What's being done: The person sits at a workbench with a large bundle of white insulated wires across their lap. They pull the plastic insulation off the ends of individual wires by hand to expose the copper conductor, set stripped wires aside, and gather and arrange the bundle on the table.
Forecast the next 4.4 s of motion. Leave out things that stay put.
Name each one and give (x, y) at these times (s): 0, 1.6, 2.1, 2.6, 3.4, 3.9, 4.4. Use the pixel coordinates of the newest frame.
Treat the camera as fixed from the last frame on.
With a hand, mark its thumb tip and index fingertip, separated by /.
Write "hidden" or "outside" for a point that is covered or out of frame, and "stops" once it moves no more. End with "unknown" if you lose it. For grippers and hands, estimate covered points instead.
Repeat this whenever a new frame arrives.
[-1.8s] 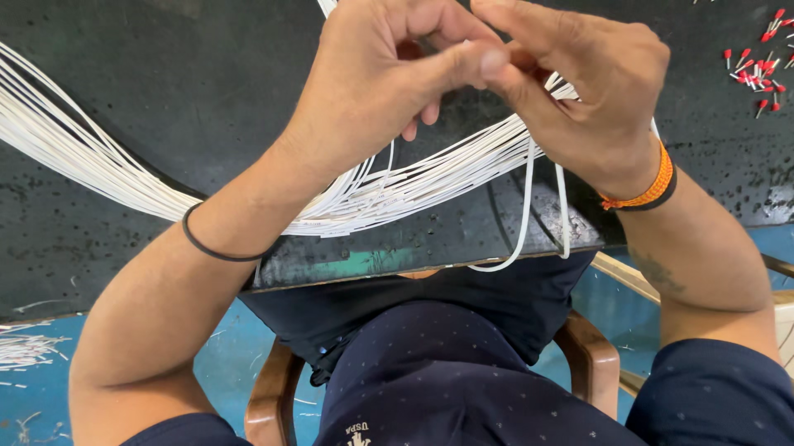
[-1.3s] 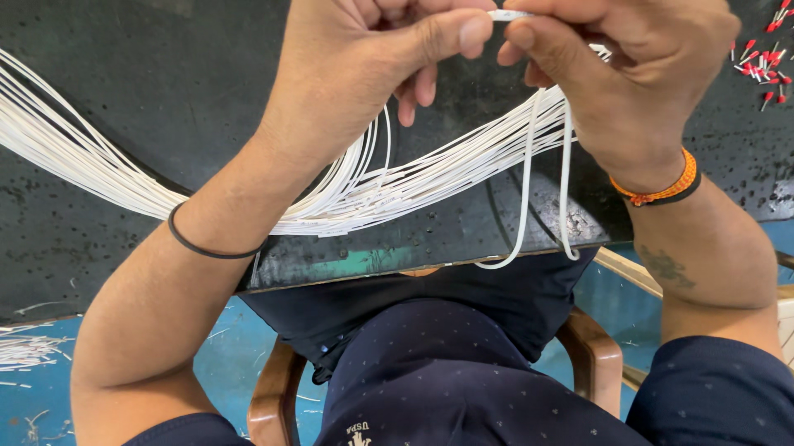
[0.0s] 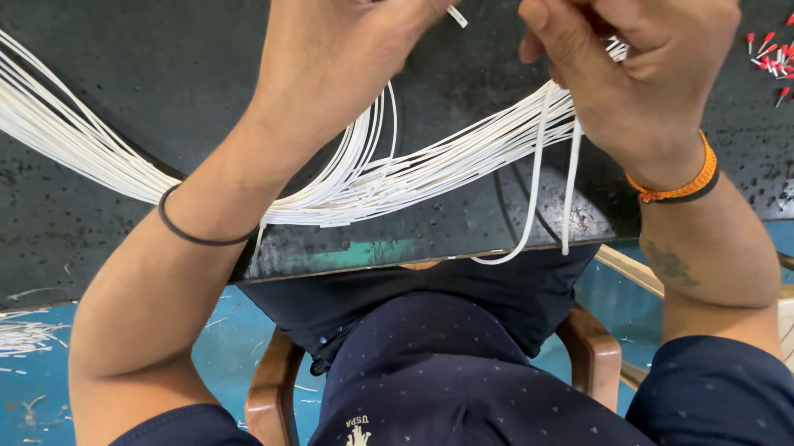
bunch of thin white wires: (347, 161) (346, 173) (349, 166) (351, 160) (346, 173) (352, 185) (351, 179)
long thick white looped cable: (547, 94) (546, 104) (564, 68) (548, 94) (549, 92) (539, 173) (554, 91)
short white insulation sleeve: hidden hidden hidden hidden (525, 11) (504, 51) hidden
left hand: outside/(428, 9) outside/(474, 27) unknown
right hand: (543, 17)/(542, 30) (535, 43)/(536, 24) (500, 113)/(494, 116) (543, 66)/(541, 57) (554, 52)/(555, 35) (523, 60)/(528, 53) (547, 86)/(548, 73)

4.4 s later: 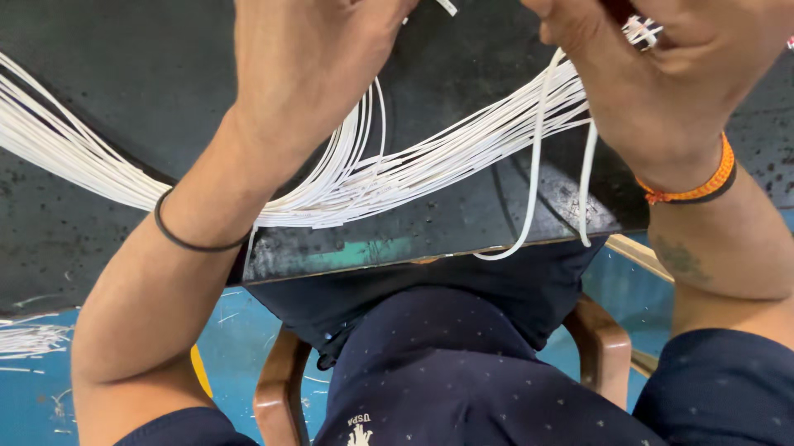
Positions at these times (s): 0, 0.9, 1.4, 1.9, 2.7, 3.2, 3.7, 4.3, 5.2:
bunch of thin white wires: (339, 180) (337, 170) (337, 183) (338, 177) (340, 166) (340, 176) (339, 176) (338, 177) (342, 162)
long thick white looped cable: (547, 81) (544, 85) (534, 140) (548, 87) (541, 95) (538, 119) (548, 91) (537, 129) (543, 116)
right hand: (542, 76)/(541, 61) (533, 65)/(538, 50) (513, 43)/(522, 30) (549, 90)/(540, 65) (536, 91)/(532, 71) (541, 74)/(541, 60) (543, 55)/(535, 44) (530, 56)/(526, 49) (508, 97)/(515, 85)

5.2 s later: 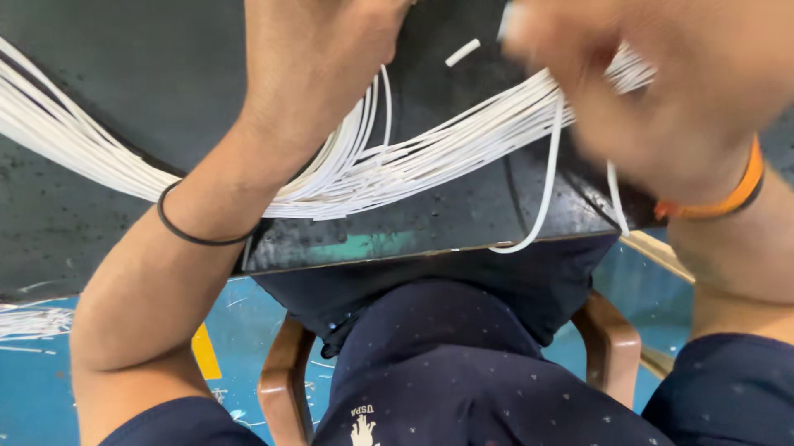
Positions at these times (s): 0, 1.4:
bunch of thin white wires: (344, 151) (343, 170)
long thick white looped cable: (558, 105) (550, 126)
left hand: outside/(394, 25) (474, 0)/(472, 23)
right hand: (520, 84)/(528, 71) (535, 37)/(544, 29)

